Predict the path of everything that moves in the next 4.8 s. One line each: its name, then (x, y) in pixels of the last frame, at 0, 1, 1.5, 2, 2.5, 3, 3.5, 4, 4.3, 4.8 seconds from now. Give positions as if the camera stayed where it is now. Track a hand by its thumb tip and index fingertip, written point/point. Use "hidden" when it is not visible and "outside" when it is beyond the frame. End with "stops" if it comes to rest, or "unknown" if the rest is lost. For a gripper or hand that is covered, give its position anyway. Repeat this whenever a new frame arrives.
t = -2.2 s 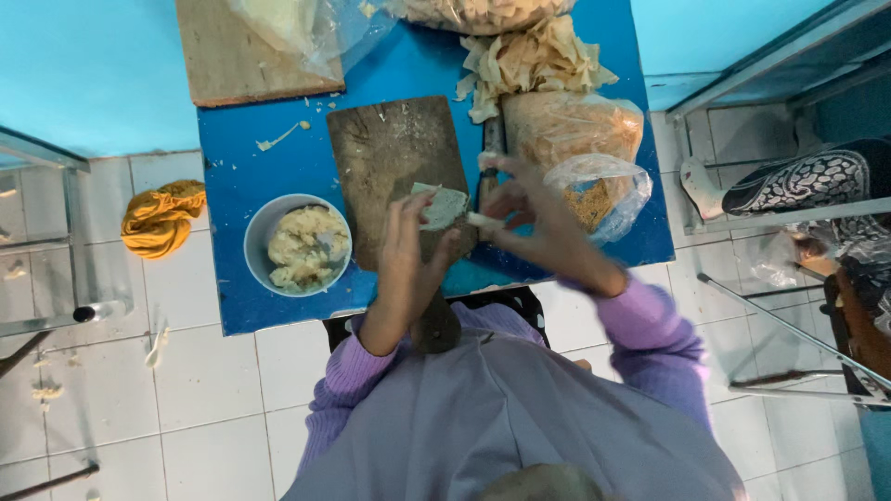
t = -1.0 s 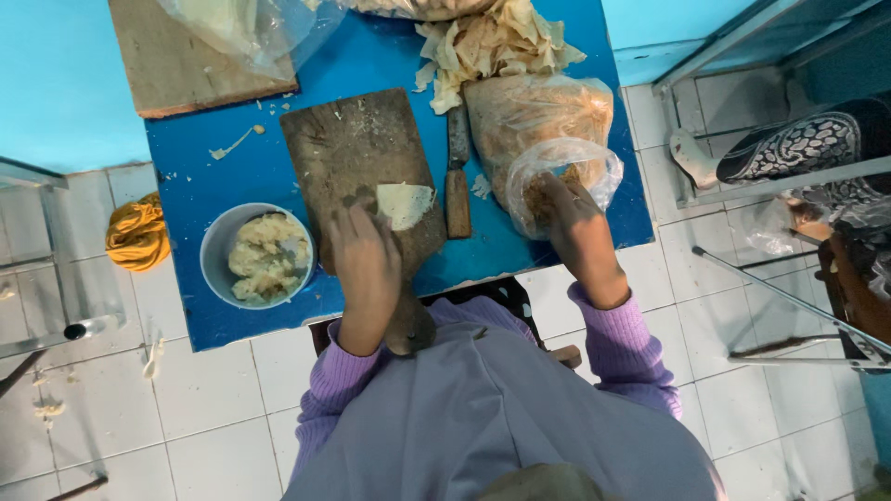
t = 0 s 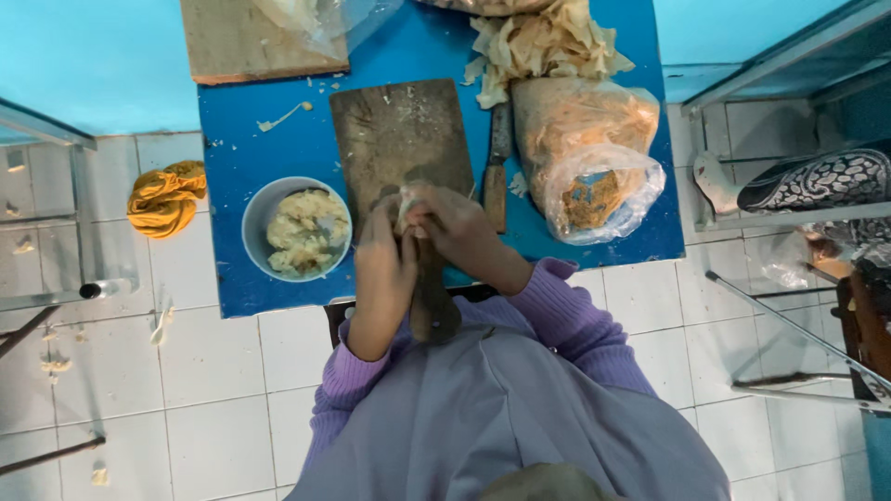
pastry wrapper for a filled roll: (408, 209) (409, 205) (427, 212) (426, 211) (418, 201) (415, 204) (417, 203) (412, 200) stops
left hand: (408, 229)/(393, 197) (412, 229)/(398, 195) (413, 227)/(403, 213) (420, 226)/(414, 215) (420, 230)/(420, 215) (428, 245)/(425, 221) (427, 238)/(425, 222) (419, 232)/(421, 216) (415, 231)/(422, 216) (409, 219)/(413, 208)
right hand: (420, 219)/(416, 195) (439, 220)/(416, 185) (461, 213)/(458, 163) (446, 217)/(461, 164) (437, 231)/(434, 195) (443, 235)/(426, 199) (442, 224)/(427, 192) (442, 220)/(419, 189) (437, 216)/(416, 179) (430, 209)/(407, 181)

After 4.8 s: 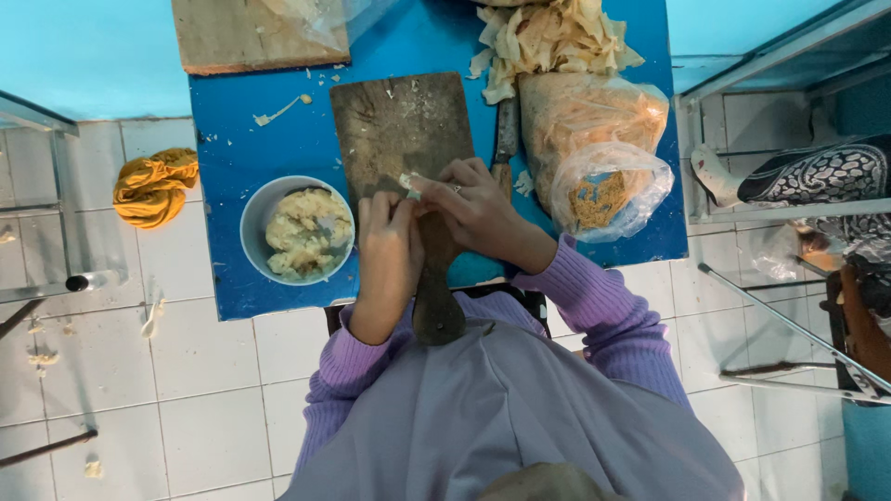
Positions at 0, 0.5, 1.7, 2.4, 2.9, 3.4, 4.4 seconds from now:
clear plastic bag of wrappers: (324, 15) (324, 15) (324, 15) (324, 15) (324, 15) (299, 0) outside
left hand: (410, 217)/(415, 205) (411, 215)/(410, 202) (439, 219)/(408, 175) (573, 277)/(584, 199) (576, 237)/(610, 144) unknown
right hand: (432, 206)/(409, 178) (428, 210)/(408, 181) (518, 156)/(514, 78) (662, 142)/(613, 92) (673, 126)/(614, 83) (608, 152)/(694, 64) outside

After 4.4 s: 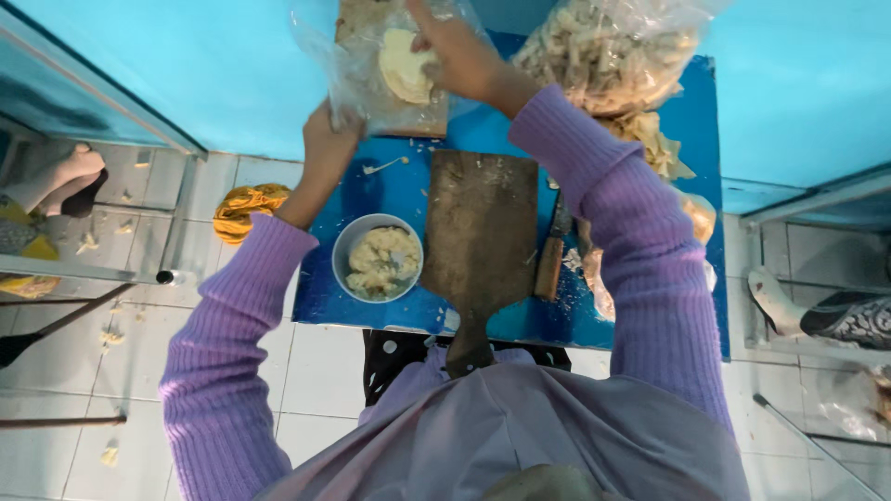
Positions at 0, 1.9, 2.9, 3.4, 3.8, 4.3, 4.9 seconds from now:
clear plastic bag of wrappers: (390, 63) hidden (438, 118) stops
stack of square pastry wrappers: (405, 64) (693, 178) (690, 237) (680, 238) (676, 239) (670, 236) (667, 239)
left hand: (369, 88)/(362, 77) (480, 145)/(466, 119) (342, 392)/(363, 313) (329, 397)/(354, 318) (323, 392)/(347, 317) (312, 403)/(337, 327) (381, 464)/(412, 421)
right hand: (385, 70)/outside (758, 218)/(779, 147) (711, 264)/(758, 207) (701, 263)/(745, 208) (696, 262)/(740, 210) (687, 260)/(731, 203) (684, 264)/(727, 207)

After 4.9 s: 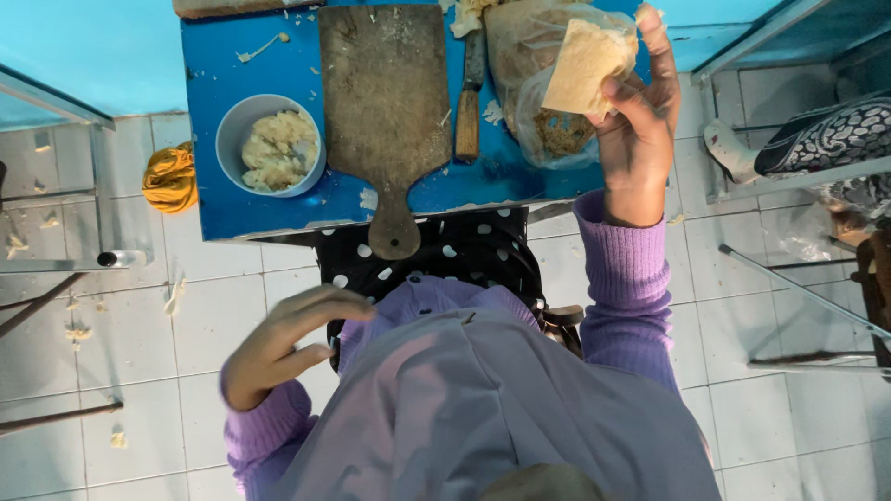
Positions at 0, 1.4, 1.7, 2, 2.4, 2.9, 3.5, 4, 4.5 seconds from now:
stack of square pastry wrappers: (589, 67) (594, 126) (597, 145) (576, 139) (539, 128) (558, 97) (664, 132) (570, 131) (463, 135)
white plastic spoon: hidden hidden hidden hidden hidden (358, 91) (566, 138) stops
left hand: (335, 355)/(365, 314) (405, 175)/(404, 172) (411, 187)/(412, 182) (410, 202)/(411, 195) (376, 294)/(387, 287) (320, 102)/(325, 103) (566, 110)/(589, 94) (430, 266)/(439, 233) (451, 264)/(454, 245)
right hand: (608, 88)/(647, 12) (618, 146)/(653, 61) (618, 163)/(647, 85) (594, 155)/(624, 82) (561, 141)/(579, 63) (581, 117)/(611, 44) (674, 152)/(728, 107) (582, 152)/(626, 94) (476, 151)/(516, 85)

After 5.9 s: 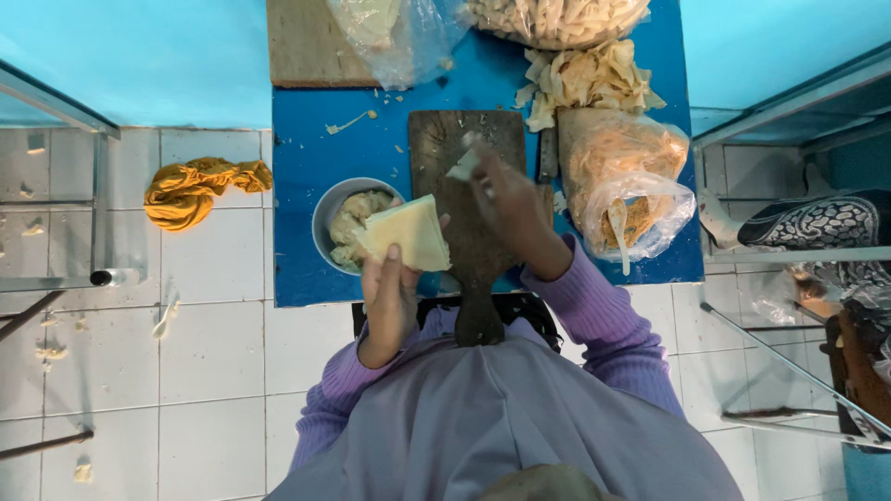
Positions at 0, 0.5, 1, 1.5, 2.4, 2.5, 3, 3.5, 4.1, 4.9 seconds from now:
stack of square pastry wrappers: (406, 234) (451, 228) (449, 222) (435, 234) (450, 228) (448, 225) (449, 224) (446, 226) (431, 242) (446, 236)
thin square pastry wrapper: hidden hidden hidden (518, 145) (475, 162) stops
left hand: (392, 244)/(397, 201) (422, 244)/(451, 217) (429, 241)/(448, 209) (421, 242)/(424, 202) (416, 251)/(431, 207) (418, 251)/(433, 206) (431, 247)/(432, 204) (440, 251)/(433, 207) (424, 256)/(414, 216) (420, 254)/(426, 210)
right hand: (476, 179)/(480, 153) (454, 259)/(467, 220) (454, 248)/(465, 207) (528, 160)/(545, 134) (449, 267)/(461, 231) (450, 253)/(463, 221) (451, 246)/(463, 216) (461, 257)/(465, 224) (519, 170)/(530, 144) (463, 259)/(476, 227)

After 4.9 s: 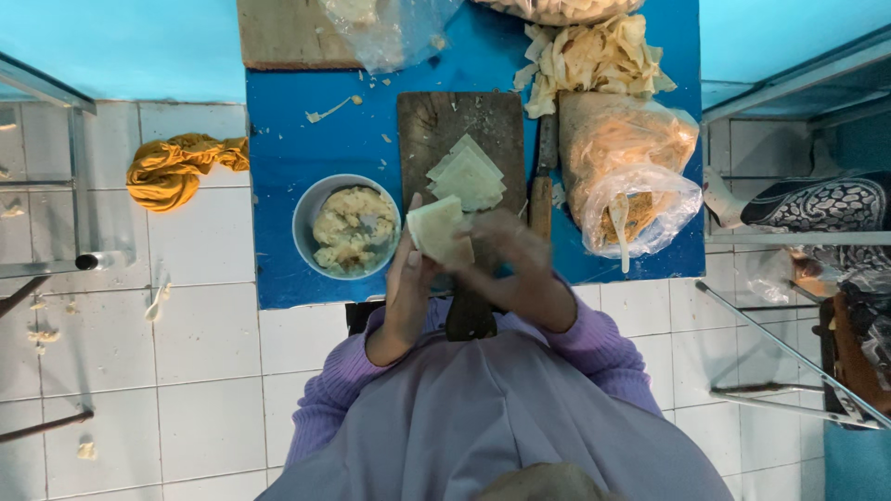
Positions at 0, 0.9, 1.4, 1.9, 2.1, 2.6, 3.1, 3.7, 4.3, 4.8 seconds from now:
stack of square pastry wrappers: (439, 230) (420, 234) (428, 233) (435, 224) (433, 234) (413, 237) (436, 231) (426, 236) (401, 239) (411, 235)
thin square pastry wrapper: hidden hidden hidden hidden hidden hidden hidden (487, 193) (470, 213) (471, 214)
left hand: (412, 250)/(418, 201) (409, 252)/(398, 206) (408, 250)/(406, 202) (427, 252)/(419, 204) (431, 249)/(419, 205) (409, 257)/(401, 217) (412, 255)/(416, 202) (419, 250)/(415, 211) (396, 254)/(375, 205) (402, 252)/(388, 203)
right hand: (456, 254)/(470, 223) (501, 177)/(489, 160) (484, 223)/(483, 200) (447, 249)/(455, 223) (481, 210)/(490, 189) (481, 224)/(476, 203) (442, 273)/(458, 240) (516, 194)/(538, 159) (477, 238)/(479, 220) (473, 245)/(483, 222)

